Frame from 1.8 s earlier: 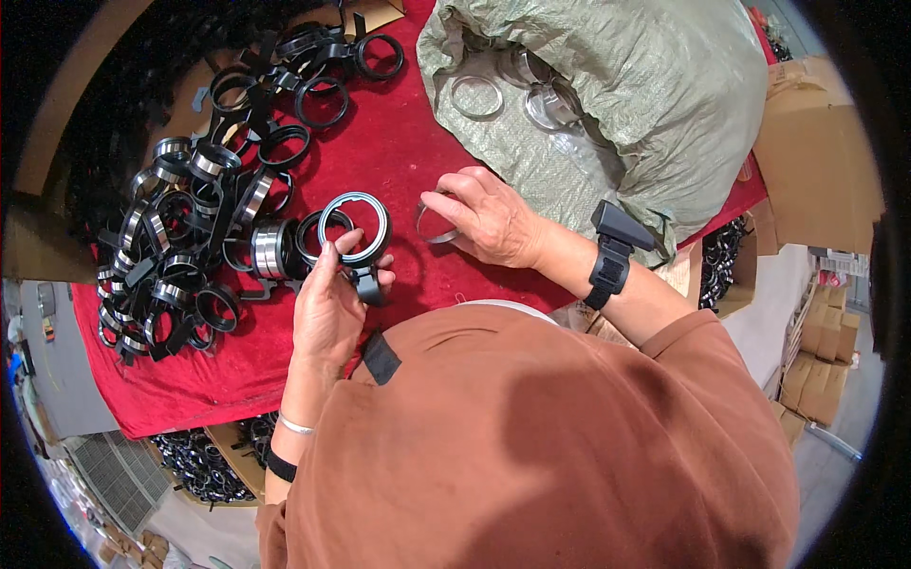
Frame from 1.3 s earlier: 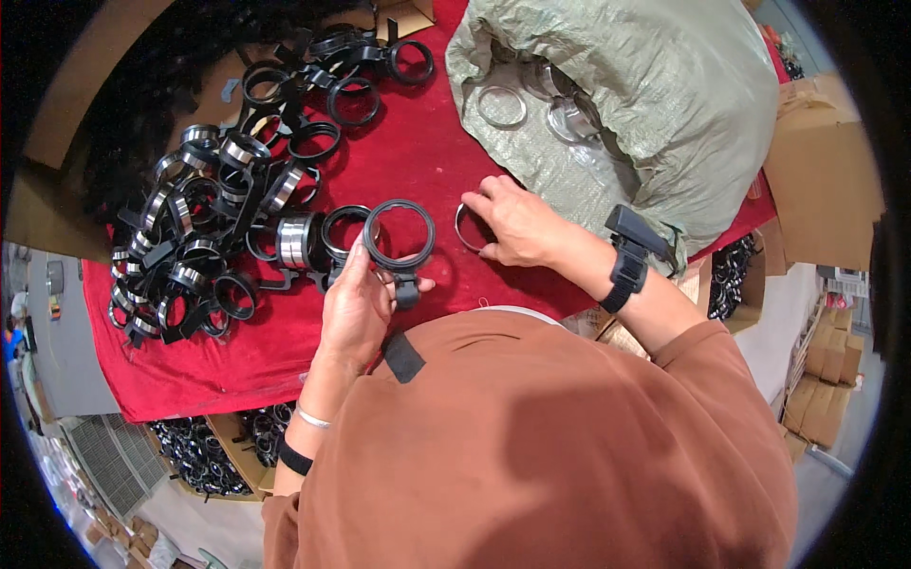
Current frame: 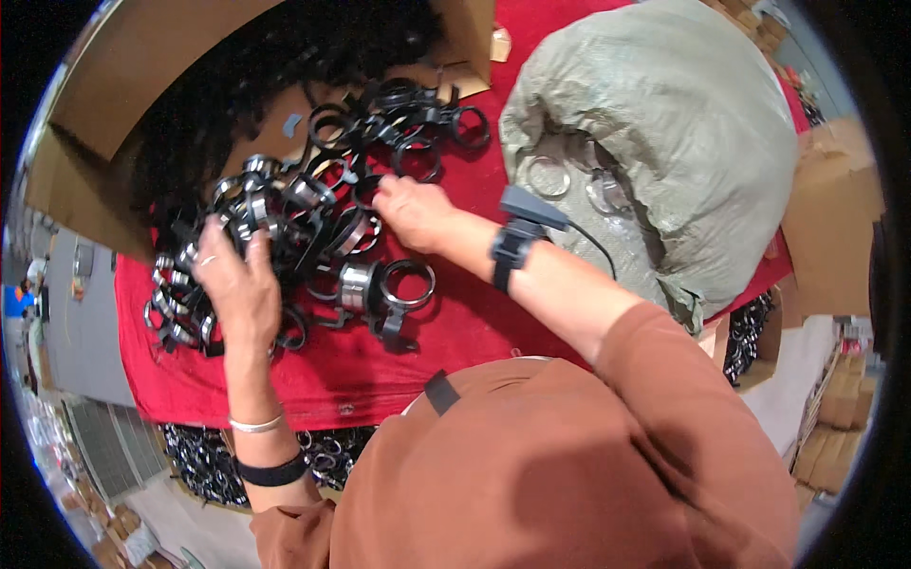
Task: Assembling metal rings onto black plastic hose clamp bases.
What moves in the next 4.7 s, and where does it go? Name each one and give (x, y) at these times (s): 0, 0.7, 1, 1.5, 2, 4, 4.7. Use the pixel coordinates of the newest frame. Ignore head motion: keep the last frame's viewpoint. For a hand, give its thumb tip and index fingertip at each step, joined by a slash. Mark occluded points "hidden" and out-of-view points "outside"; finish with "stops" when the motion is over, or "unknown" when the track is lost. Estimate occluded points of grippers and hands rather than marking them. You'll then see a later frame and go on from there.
black plastic clamp base: (376, 192) (462, 304) (451, 305) (448, 295) (440, 294) (267, 210) (267, 210)
shiny metal ring: (547, 176) (544, 174) (529, 186) (523, 272) (518, 283) (267, 210) (267, 210)
black plastic clamp base: (416, 159) (416, 159) (416, 159) (416, 159) (416, 159) (447, 201) (455, 277)
shiny metal ring: hidden hidden hidden hidden hidden (608, 187) (583, 229)
left hand: (256, 240)/(228, 221) (470, 340)/(467, 322) (461, 336)/(458, 319) (423, 300)/(440, 283) (414, 300)/(427, 278) (407, 248)/(386, 194) (451, 316)/(439, 303)
right hand: (380, 211)/(382, 198) (525, 178)/(552, 156) (511, 205)/(538, 169) (523, 301)/(536, 238) (529, 295)/(504, 260) (463, 266)/(457, 245) (567, 236)/(569, 231)

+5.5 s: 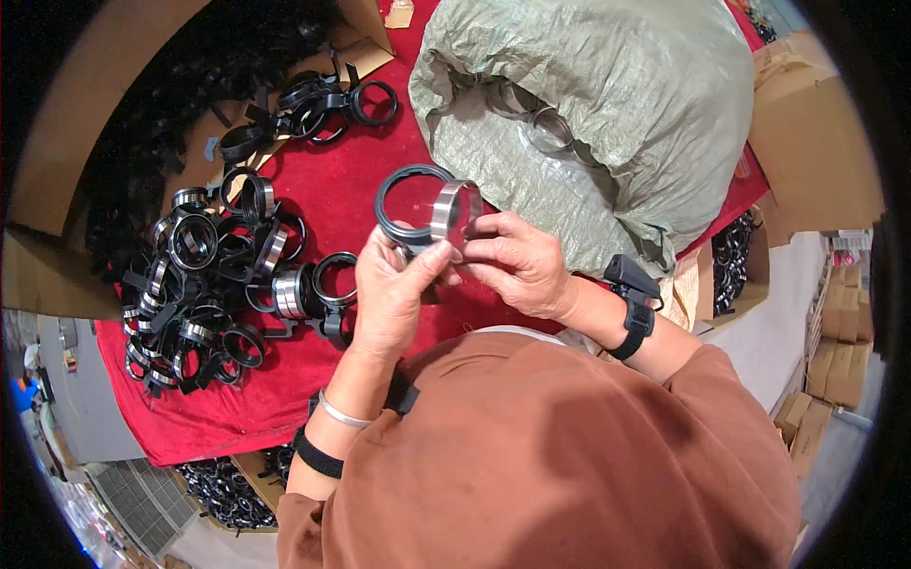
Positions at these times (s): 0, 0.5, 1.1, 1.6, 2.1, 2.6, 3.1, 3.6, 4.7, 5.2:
black plastic clamp base: (417, 203) (399, 195) (388, 210) (396, 215) (402, 236) (415, 261) (200, 252) (225, 265) hidden hidden
shiny metal ring: (455, 213) (450, 228) (447, 221) (443, 252) (424, 230) (414, 260) (193, 254) (225, 265) hidden hidden
black plastic clamp base: hidden hidden hidden hidden (239, 144) (239, 144) (239, 144) (238, 139) (400, 153) (411, 298)
black plastic clamp base: hidden hidden hidden hidden hidden hidden hidden hidden (405, 168) (434, 152)
black plastic clamp base: hidden hidden hidden hidden hidden hidden hidden hidden (424, 124) (445, 139)
black clamp with metal ring: (339, 279) (339, 279) (339, 279) (339, 279) (339, 279) (339, 279) (339, 279) (339, 279) (324, 202) (325, 202)
black clamp with metal ring: (292, 293) (292, 293) (292, 293) (292, 293) (292, 293) (292, 293) (292, 293) (292, 293) (288, 203) (287, 205)
left hand: (442, 244)/(423, 234) (429, 240)/(401, 224) (413, 246)/(403, 233) (405, 241)/(405, 232) (381, 252)/(390, 213) (406, 271)/(403, 251) (212, 275)/(203, 277) (305, 306)/(222, 275) (322, 241)/(294, 209) (414, 333)/(402, 326)
right hand: (473, 269)/(468, 249) (485, 252)/(463, 182) (472, 214)/(464, 210) (466, 274)/(430, 214) (431, 273)/(425, 183) (418, 235)/(409, 214) (260, 158)/(264, 119) (251, 163)/(255, 130) (391, 150)/(390, 132) (520, 162)/(529, 154)

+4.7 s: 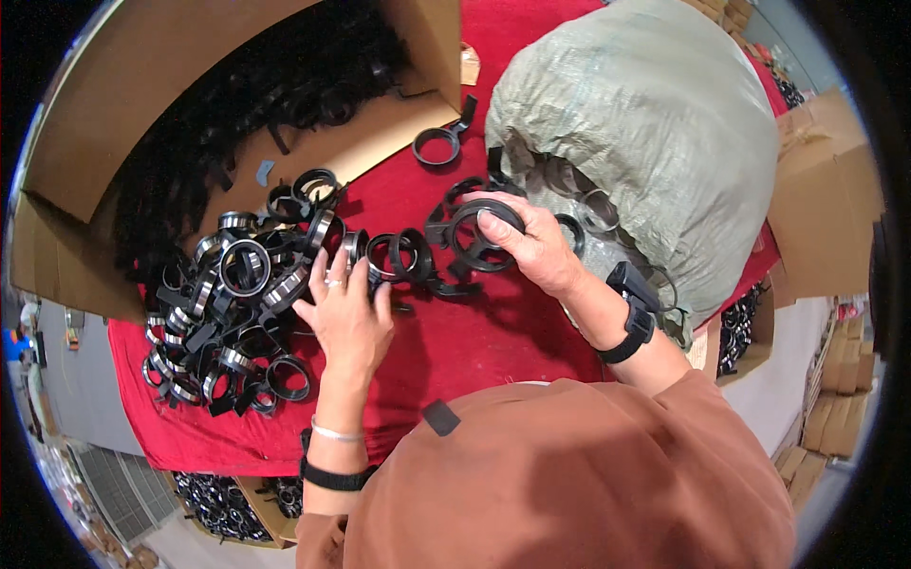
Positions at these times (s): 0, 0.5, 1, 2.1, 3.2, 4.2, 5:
black plastic clamp base: (487, 235) (470, 361) (475, 270) (488, 290) (518, 283) (464, 280) (509, 286)
shiny metal ring: hidden (605, 216) (532, 267) (521, 317) (536, 297) (525, 282) (526, 342)
shiny metal ring: hidden hidden (524, 271) (514, 327) (521, 321) stops
black plastic clamp base: (477, 239) (499, 224) stops
left hand: (387, 294)/(362, 260) (467, 390)/(454, 383) (495, 302)/(489, 296) (499, 325)/(495, 314) (520, 330)/(515, 316) (481, 305)/(487, 294) (506, 334)/(503, 313)
right hand: (478, 229)/(472, 207) (574, 243)/(580, 233) (549, 291)/(549, 289) (527, 309)/(521, 322) (566, 304)/(541, 280) (561, 294)/(542, 294) (529, 370)/(544, 304)

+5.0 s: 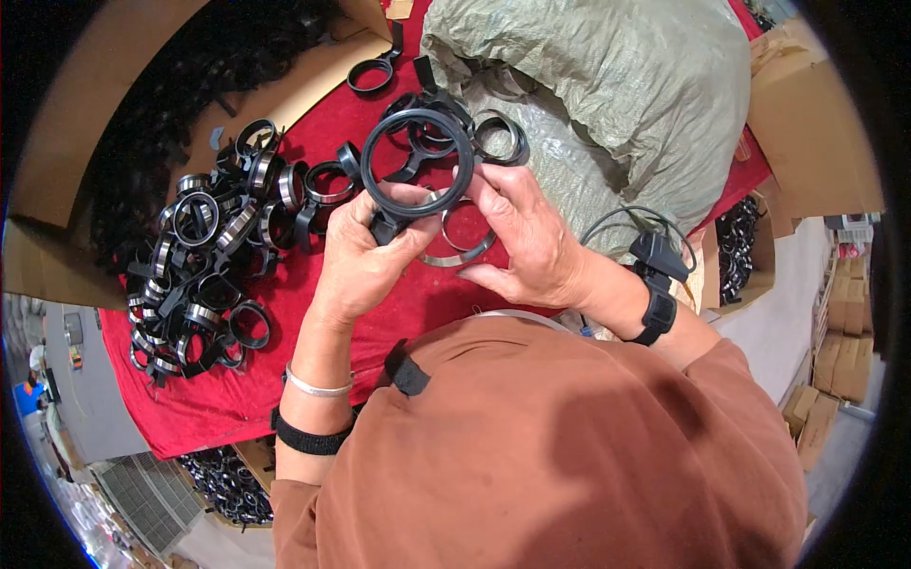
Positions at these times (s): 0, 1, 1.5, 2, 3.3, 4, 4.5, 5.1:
black plastic clamp base: (417, 162) (418, 190) (430, 190) (420, 189) hidden hidden hidden hidden
shiny metal ring: (458, 230) (440, 188) (430, 190) (420, 189) hidden hidden hidden hidden
shiny metal ring: (468, 225) (468, 225) (468, 225) (468, 225) (467, 225) (443, 216) (436, 229) (459, 214)
black plastic clamp base: (350, 161) (350, 161) (350, 161) (350, 161) (330, 180) (383, 206) (375, 208) (393, 205)
left hand: (432, 222)/(427, 200) (385, 213)/(418, 196) (416, 221)/(423, 209) (396, 212)/(423, 230) (314, 194)/(337, 193) (416, 241)/(400, 228) (407, 243)/(398, 230) (362, 224)/(390, 204)
right hand: (474, 269)/(462, 177) (445, 236)/(456, 141) (438, 240)/(453, 151) (453, 187)/(444, 187) (457, 223)/(477, 170) (449, 251)/(449, 178) (456, 255)/(426, 202) (472, 254)/(456, 172)

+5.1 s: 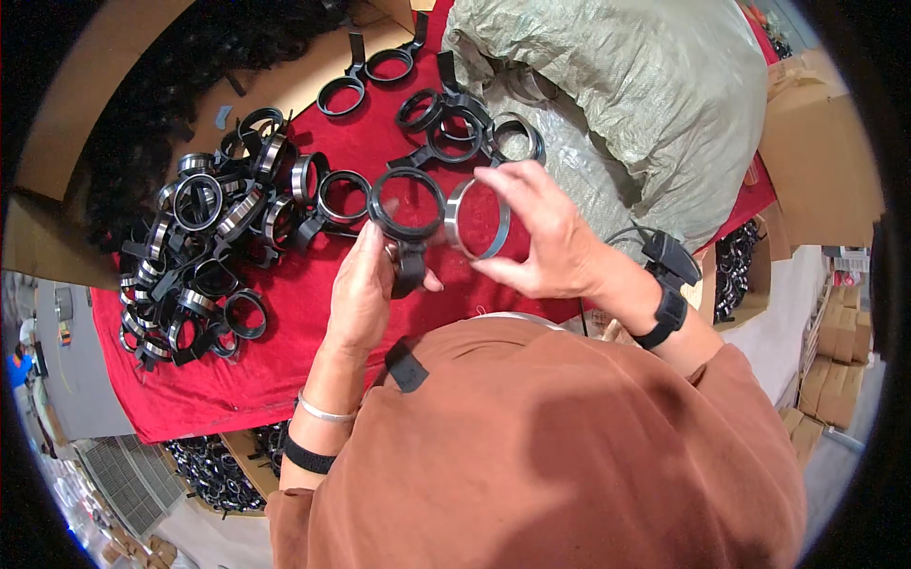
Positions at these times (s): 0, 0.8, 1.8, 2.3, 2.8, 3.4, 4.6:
shiny metal ring: (478, 219) (433, 221) (259, 167) stops
black plastic clamp base: (407, 203) (427, 221) (259, 169) stops
black plastic clamp base: (419, 110) (419, 110) (363, 185) (368, 204) (401, 172) (392, 177) (448, 222)
shiny metal ring: (514, 139) (514, 139) (514, 139) (512, 136) (488, 204) (462, 189) (458, 220)
left hand: (374, 221)/(403, 201) (430, 247)/(396, 195) (349, 186)/(381, 177) (370, 207)/(393, 205) (430, 189)/(423, 174) (424, 194)/(430, 197) (433, 231)/(440, 206)
right hand: (486, 260)/(479, 175) (444, 227)/(437, 170) (415, 244)/(419, 211) (488, 157)/(521, 115) (497, 260)/(469, 154) (466, 228)/(461, 142) (466, 249)/(449, 170)

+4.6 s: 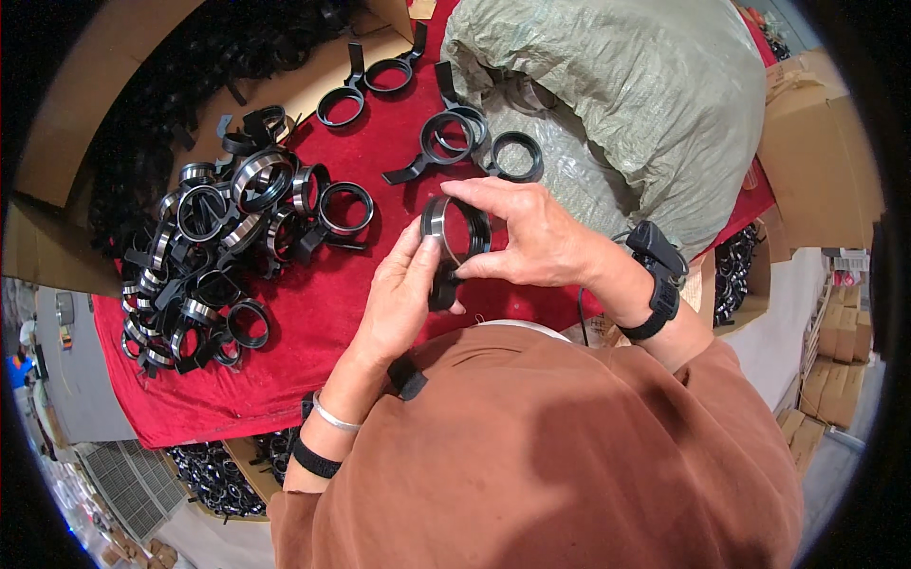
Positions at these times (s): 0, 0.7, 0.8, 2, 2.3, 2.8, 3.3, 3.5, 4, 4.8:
black plastic clamp base: (448, 235) (256, 135) (247, 130) hidden hidden hidden hidden hidden hidden hidden
shiny metal ring: (458, 233) (257, 136) (247, 132) hidden hidden hidden hidden hidden hidden hidden
black plastic clamp base: (515, 158) (515, 158) (515, 158) (481, 225) (491, 237) stops
black plastic clamp base: (447, 138) (447, 138) (447, 138) (445, 199) (458, 189) stops
black plastic clamp base: (463, 129) (463, 129) (463, 129) (463, 160) (466, 170) stops
black plastic clamp base: (389, 75) (389, 75) (389, 75) (437, 120) (437, 134) stops
black plastic clamp base: (340, 107) (340, 107) (340, 107) (404, 162) (407, 175) stops
shiny metal ring: hidden hidden hidden hidden hidden (520, 98) (484, 201) (489, 217) (465, 205) (470, 203)
shiny metal ring: hidden hidden hidden hidden hidden (528, 98) (516, 189) (515, 210) (543, 188) (543, 188)
left hand: (434, 245)/(441, 219) (260, 166)/(231, 152) (247, 166)/(217, 148) (481, 261)/(450, 217) (549, 303)/(577, 265) (661, 539)/(721, 473) (489, 213)/(492, 215) (503, 228)/(507, 222) (477, 249)/(466, 216) (509, 213)/(487, 179)
right hand: (467, 262)/(450, 184) (481, 113)/(489, 123) (492, 116)/(503, 119) (420, 171)/(426, 160) (528, 139)/(526, 137) (526, 129)/(535, 117) (516, 235)/(496, 217) (517, 254)/(495, 243) (519, 117)/(527, 109) (560, 135)/(532, 164)

